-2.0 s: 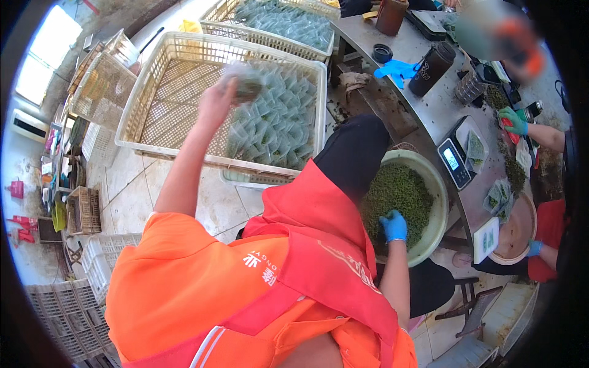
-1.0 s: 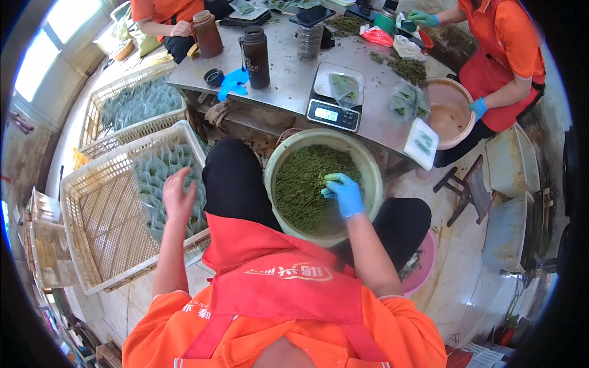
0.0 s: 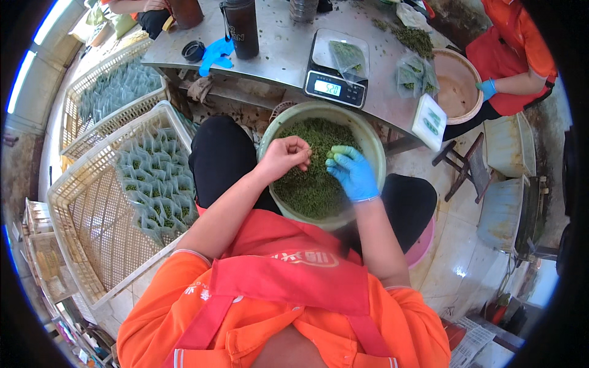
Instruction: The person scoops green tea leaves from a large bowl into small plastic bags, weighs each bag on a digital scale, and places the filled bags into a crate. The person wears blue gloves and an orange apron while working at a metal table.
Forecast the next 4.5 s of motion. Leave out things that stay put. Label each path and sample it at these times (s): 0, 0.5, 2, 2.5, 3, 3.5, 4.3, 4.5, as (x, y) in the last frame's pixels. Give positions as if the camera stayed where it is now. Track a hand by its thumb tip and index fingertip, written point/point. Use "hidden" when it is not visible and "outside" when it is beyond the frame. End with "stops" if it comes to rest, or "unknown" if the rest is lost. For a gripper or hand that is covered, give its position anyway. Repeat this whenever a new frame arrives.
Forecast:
small clear bag of greens: (347, 58) (347, 58) (347, 58) (347, 58) (347, 58) (347, 58) (297, 89) (301, 89)
bunch of green sprigs: (329, 156) (355, 112) hidden hidden hidden hidden hidden hidden
left hand: (309, 152)/(308, 153) (305, 152)/(304, 153) (304, 145)/(302, 144) (307, 154)/(303, 158) (288, 136)/(288, 140) (251, 90)/(237, 92) (290, 105)/(288, 79) (292, 105)/(293, 79)
right hand: (337, 156)/(335, 150) (359, 110)/(353, 105) (313, 150)/(313, 144) (310, 158)/(312, 155) (323, 162)/(324, 148) (346, 87)/(351, 74) (299, 103)/(292, 93) (301, 108)/(294, 96)

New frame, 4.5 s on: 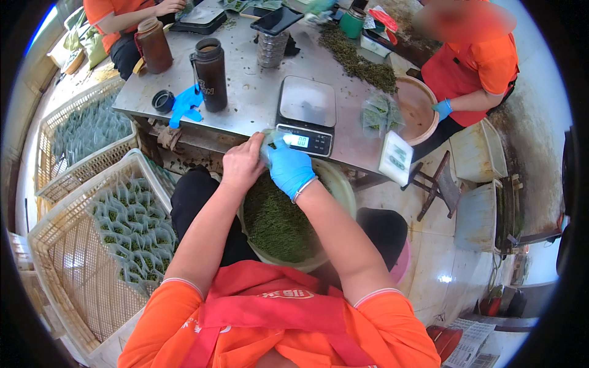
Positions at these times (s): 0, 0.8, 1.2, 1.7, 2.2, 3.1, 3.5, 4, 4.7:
small clear bag of greens: (270, 142) (255, 140) (220, 147) (84, 261) (119, 260) hidden hidden hidden hidden
small clear bag of greens: hidden (370, 89) (314, 108) stops
bunch of green sprigs: hidden hidden hidden hidden hidden (302, 205) (292, 209) (309, 175) (315, 117)
left hand: (262, 158)/(261, 132) (265, 150)/(239, 132) (208, 149)/(209, 144) (83, 257)/(86, 261) (126, 260)/(113, 256) (287, 217)/(288, 213) (285, 206)/(288, 199) (273, 197)/(274, 185) (278, 203)/(278, 193)
right hand: (271, 161)/(263, 149) (383, 96)/(381, 88) (337, 160)/(336, 149) (298, 201)/(292, 193) (297, 215)/(298, 203) (308, 209)/(307, 203) (303, 206)/(298, 201) (318, 181)/(318, 175) (310, 133)/(316, 115)

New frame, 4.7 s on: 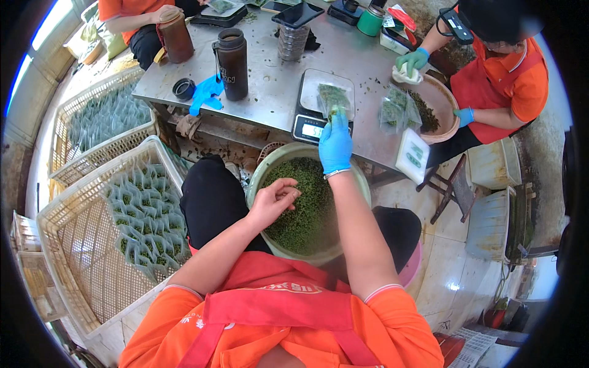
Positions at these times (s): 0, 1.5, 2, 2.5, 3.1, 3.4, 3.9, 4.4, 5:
small clear bag of greens: (333, 99) (333, 99) (335, 98) (286, 123) (282, 127) (274, 118) (276, 120) (162, 160) (142, 258)
small clear bag of greens: hidden hidden hidden hidden hidden hidden (372, 85) (338, 100) (338, 100)
left hand: (294, 193)/(295, 183) (299, 203)/(295, 194) (271, 135)/(269, 130) (280, 141)/(275, 120) (281, 139)/(276, 117) (278, 129)/(261, 114) (285, 132)/(262, 111) (150, 165)/(154, 154) (151, 264)/(142, 261)
right hand: (329, 126)/(336, 108) (326, 190)/(325, 184) (328, 124)/(333, 111) (287, 137)/(283, 129) (294, 152)/(285, 135) (416, 126)/(427, 112) (375, 103)/(369, 85) (333, 183)/(326, 174) (307, 229)/(312, 220)

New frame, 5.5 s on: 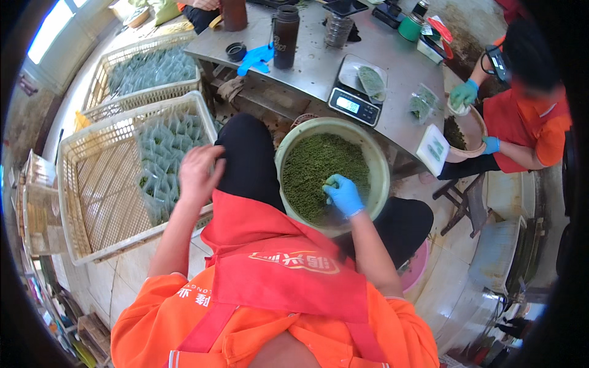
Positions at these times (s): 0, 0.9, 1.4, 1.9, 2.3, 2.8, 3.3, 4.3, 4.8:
bunch of green sprigs: (329, 186) (374, 106) (341, 149) hidden hidden hidden hidden hidden hidden
bunch of green sprigs: hidden hidden hidden hidden (332, 170) (377, 118) (379, 103) hidden hidden
left hand: (222, 162)/(220, 150) (320, 141)/(322, 135) (330, 155)/(329, 151) (311, 143)/(311, 137) (311, 151)/(313, 142) (322, 162)/(325, 155) (323, 164)/(326, 158) (319, 156)/(321, 148) (313, 159)/(315, 151)
right hand: (323, 187)/(326, 186) (366, 121)/(370, 115) (351, 149)/(350, 142) (323, 188)/(332, 179) (338, 169)/(337, 166) (384, 121)/(383, 119) (372, 106)/(384, 97) (316, 200)/(326, 194) (341, 169)/(341, 164)

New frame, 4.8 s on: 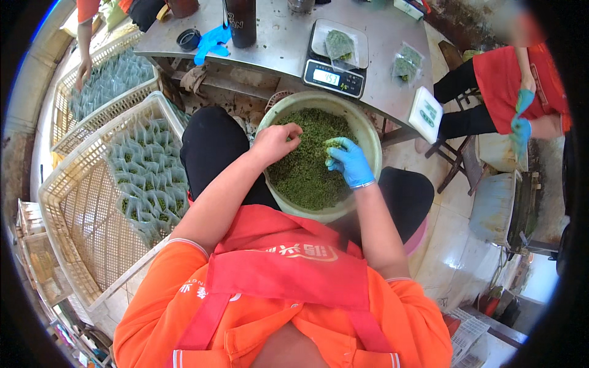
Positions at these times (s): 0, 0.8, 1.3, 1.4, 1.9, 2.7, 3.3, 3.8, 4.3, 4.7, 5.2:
bunch of green sprigs: (331, 150) (343, 61) hidden hidden hidden hidden hidden hidden hidden hidden hidden
bunch of green sprigs: hidden hidden hidden hidden hidden (323, 129) (345, 77) (330, 103) (349, 59) (345, 57) (345, 57)
left hand: (297, 141)/(298, 131) (303, 145)/(304, 136) (305, 148)/(306, 139) (304, 145)/(305, 136) (296, 134)/(293, 127) (316, 143)/(319, 136) (308, 132)/(309, 123) (311, 133)/(311, 134) (307, 138)/(307, 138) (310, 139)/(310, 139) (308, 133)/(307, 131)
right hand: (331, 148)/(329, 143) (335, 65)/(343, 52) (343, 98)/(358, 85) (334, 95)/(351, 80) (327, 141)/(334, 126) (336, 127)/(333, 121) (356, 87)/(355, 79) (347, 103)/(342, 97) (347, 70)/(350, 61) (354, 72)/(370, 58) (362, 86)/(371, 73)

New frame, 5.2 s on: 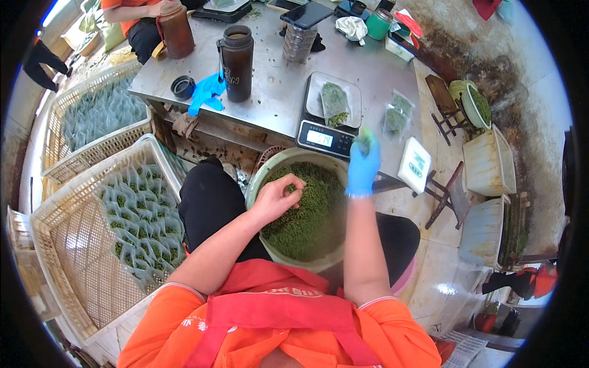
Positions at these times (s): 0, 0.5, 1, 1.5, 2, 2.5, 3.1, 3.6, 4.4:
bunch of green sprigs: (338, 120) (338, 120) (336, 123) (345, 125) (348, 151) (316, 184) (337, 151) (343, 142) (313, 181)
left hand: (300, 193)/(299, 190) (300, 201)/(300, 201) (301, 195)/(297, 187) (316, 139)/(334, 113) (318, 143)/(334, 119) (306, 184)/(302, 183) (309, 173)/(308, 163) (300, 163)/(301, 166) (306, 187)/(308, 178)
right hand: (353, 144)/(363, 130) (308, 195)/(305, 187) (329, 129)/(334, 119) (337, 126)/(340, 125) (350, 159)/(352, 155) (319, 181)/(317, 169) (341, 152)/(340, 148) (348, 146)/(346, 137) (316, 185)/(314, 177)

